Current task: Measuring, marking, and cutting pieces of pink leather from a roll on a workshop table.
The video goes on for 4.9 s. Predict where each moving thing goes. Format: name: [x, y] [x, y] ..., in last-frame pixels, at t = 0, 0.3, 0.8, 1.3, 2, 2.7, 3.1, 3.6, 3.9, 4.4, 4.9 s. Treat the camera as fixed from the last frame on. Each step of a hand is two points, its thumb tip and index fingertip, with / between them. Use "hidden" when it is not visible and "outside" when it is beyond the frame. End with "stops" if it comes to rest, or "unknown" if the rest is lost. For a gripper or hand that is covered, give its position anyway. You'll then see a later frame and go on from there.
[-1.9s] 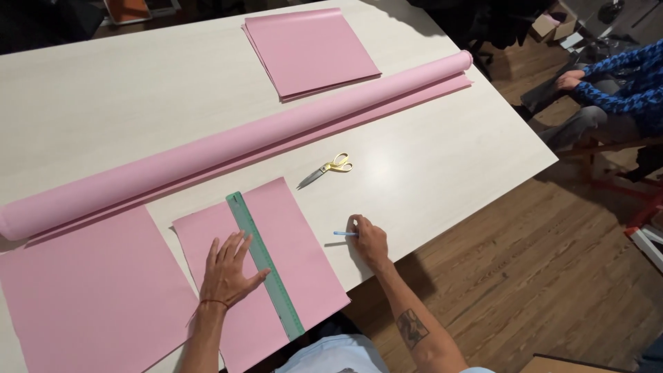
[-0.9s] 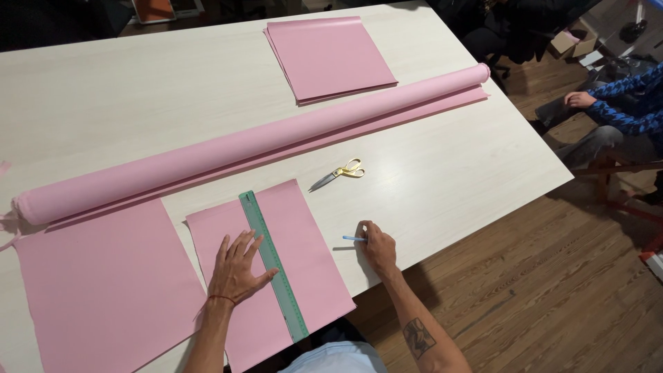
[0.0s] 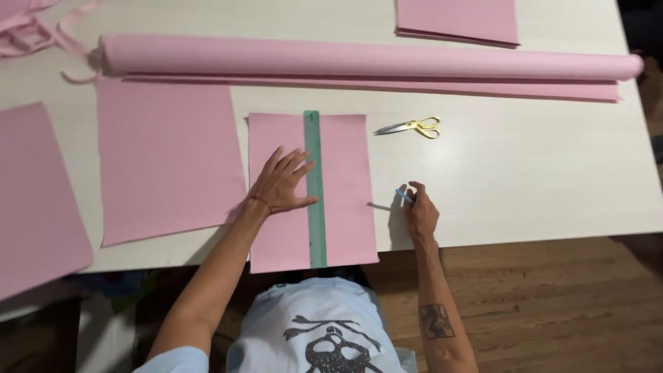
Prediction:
green plastic ruler: [315, 189] [308, 190] [309, 192] [309, 192] [306, 189] [310, 190] [311, 193] [309, 193] [308, 193] [310, 189] [291, 182]
blue pen: [406, 198] [355, 209] [366, 207] [362, 204] [355, 203] [386, 188] [345, 158] [319, 136] [319, 186] [350, 270] [349, 222]
left hand: [318, 203]/[311, 162] [317, 215]/[309, 163] [299, 188]/[277, 162] [295, 189]/[275, 161] [315, 225]/[307, 172] [315, 228]/[305, 171] [316, 231]/[308, 174] [314, 232]/[306, 175] [315, 232]/[306, 175] [318, 228]/[306, 171] [298, 221]/[293, 168]
right hand: [407, 193]/[411, 186] [357, 204]/[364, 183] [362, 202]/[373, 188] [358, 204]/[367, 187] [356, 211]/[360, 186] [384, 175]/[368, 176] [343, 147]/[345, 146] [322, 130]/[324, 128] [326, 184]/[325, 180] [356, 279]/[353, 270] [363, 217]/[351, 221]

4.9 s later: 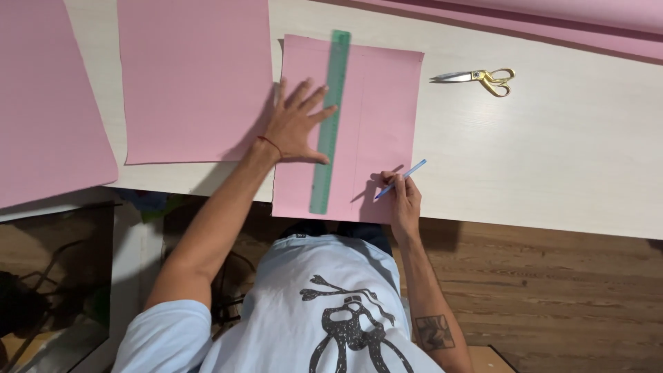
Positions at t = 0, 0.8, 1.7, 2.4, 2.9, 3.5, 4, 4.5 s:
green plastic ruler: [330, 122] [248, 75] [254, 98] stops
blue pen: [401, 179] [466, 159] [487, 135] stops
gold-handled scissors: [476, 77] [476, 77] [470, 82] [446, 184] [356, 229] [350, 223] stops
large pink leather sheet: [197, 77] [168, 67] [178, 106] stops
left hand: [329, 166]/[334, 107] [273, 122]/[270, 74] [335, 216]/[339, 206] [341, 198]/[340, 194] [342, 196]/[339, 191] [342, 195]/[341, 189] [340, 195]/[341, 188] [346, 195]/[342, 189]
right hand: [400, 176]/[385, 178] [461, 162]/[455, 175] [487, 87]/[479, 82] [435, 207]/[431, 214] [359, 248]/[355, 262] [354, 243]/[353, 255] stops

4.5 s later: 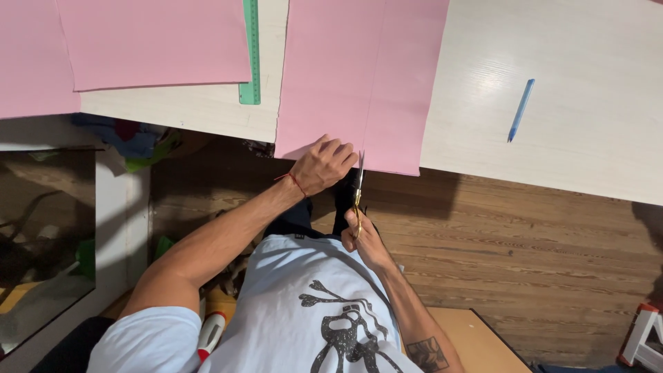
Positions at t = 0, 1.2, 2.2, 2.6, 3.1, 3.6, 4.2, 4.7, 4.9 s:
gold-handled scissors: [358, 193] [362, 178] [363, 173] stops
left hand: [350, 158]/[347, 151] [346, 156]/[346, 149] [345, 155]/[346, 148] [346, 171]/[343, 150] [335, 102]/[345, 53] [335, 109]/[346, 58] [334, 110]/[345, 58] [334, 112]/[347, 63] [334, 113]/[348, 63]
right hand: [352, 213]/[352, 227] [358, 195]/[353, 213] [353, 191]/[354, 206] [352, 191]/[355, 206] [353, 190]/[359, 208] [358, 188]/[353, 204] [355, 188]/[357, 203] [355, 184]/[357, 200] [357, 183]/[357, 201]

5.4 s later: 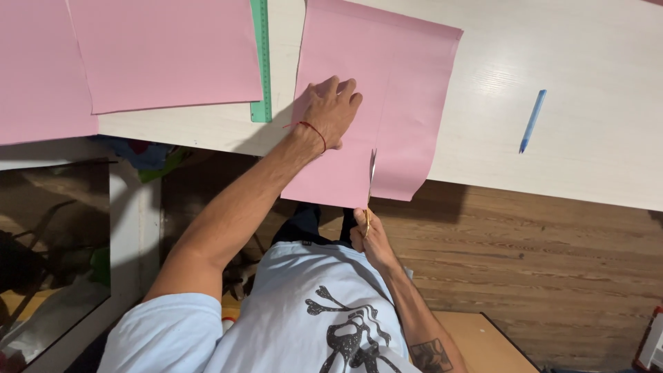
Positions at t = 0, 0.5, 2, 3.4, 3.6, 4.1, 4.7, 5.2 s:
gold-handled scissors: [370, 195] [370, 192] [373, 175] [377, 158] [376, 158] [377, 149] [379, 143] [379, 138]
small pink leather piece: [369, 107] [369, 112] [368, 121] [368, 123] [366, 122] stops
left hand: [337, 147]/[350, 98] [336, 152]/[352, 105] [335, 159]/[351, 113] [337, 148]/[351, 114] [336, 145]/[352, 112] [337, 144]/[356, 103] [336, 146]/[353, 106] [340, 144]/[352, 107]
right hand: [360, 209]/[356, 223] [362, 204]/[349, 210] [371, 186]/[356, 199] [370, 168]/[363, 184] [368, 169]/[362, 187] [371, 159]/[364, 177] [372, 152]/[366, 170] [375, 145]/[370, 168]

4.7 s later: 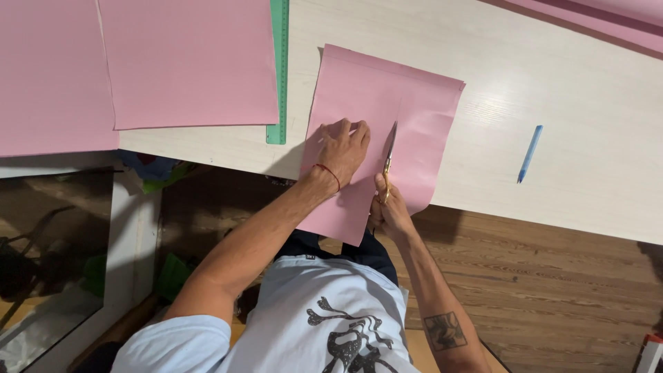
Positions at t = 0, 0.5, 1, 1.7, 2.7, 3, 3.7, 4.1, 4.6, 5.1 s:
gold-handled scissors: [387, 166] [388, 161] [390, 153] [393, 156] [394, 148] [396, 141] [398, 133] [398, 124] [398, 121] [400, 112]
left hand: [346, 166]/[363, 128] [349, 164]/[362, 129] [346, 168]/[363, 130] [354, 120]/[372, 103] [348, 149]/[379, 85] [349, 146]/[377, 85] [357, 119]/[376, 85] [353, 120]/[376, 83] [348, 136]/[376, 83] [348, 135]/[374, 83]
right hand: [381, 175]/[374, 191] [384, 168]/[378, 190] [387, 162]/[382, 186] [385, 164]/[382, 185] [389, 155]/[380, 179] [393, 149]/[382, 177] [393, 139]/[382, 164] [398, 133]/[389, 161] [397, 127]/[390, 155] [394, 120]/[393, 144]

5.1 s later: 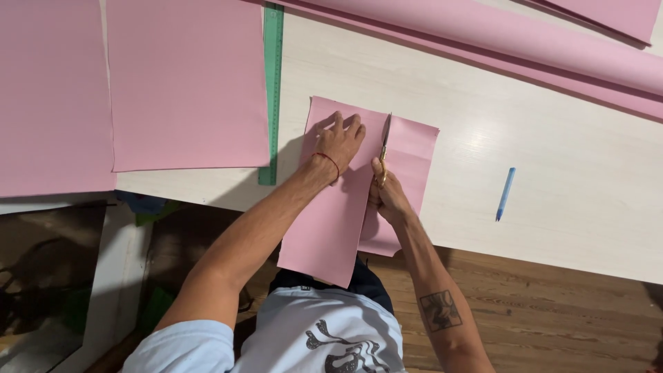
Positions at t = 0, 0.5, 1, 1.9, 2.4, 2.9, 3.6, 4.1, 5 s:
gold-handled scissors: [383, 152] [383, 146] [400, 136] [465, 172] [460, 189] [468, 184] stops
small pink leather piece: [352, 192] [349, 190] [335, 172] [334, 152] [334, 152] [334, 152] [335, 152] [347, 160] [399, 174]
narrow pink leather strip: hidden hidden [417, 184] [401, 189] hidden hidden outside outside hidden
large pink leather sheet: [189, 83] [189, 83] [189, 83] [189, 83] [189, 83] [189, 83] [189, 83] [189, 83] [222, 116]
large pink leather sheet: [55, 95] [55, 95] [55, 95] [55, 95] [55, 95] [55, 95] [30, 133] [47, 138] hidden
left hand: [335, 172]/[358, 124] [335, 182]/[357, 125] [331, 172]/[356, 110] [376, 242]/[386, 231] unknown
right hand: [378, 159]/[378, 181] [378, 150]/[378, 173] [393, 152]/[391, 166] [459, 193]/[456, 191] [456, 206]/[464, 199] [391, 197]/[402, 189] [353, 159]/[406, 152] [367, 154]/[383, 153] [272, 170]/[295, 156]

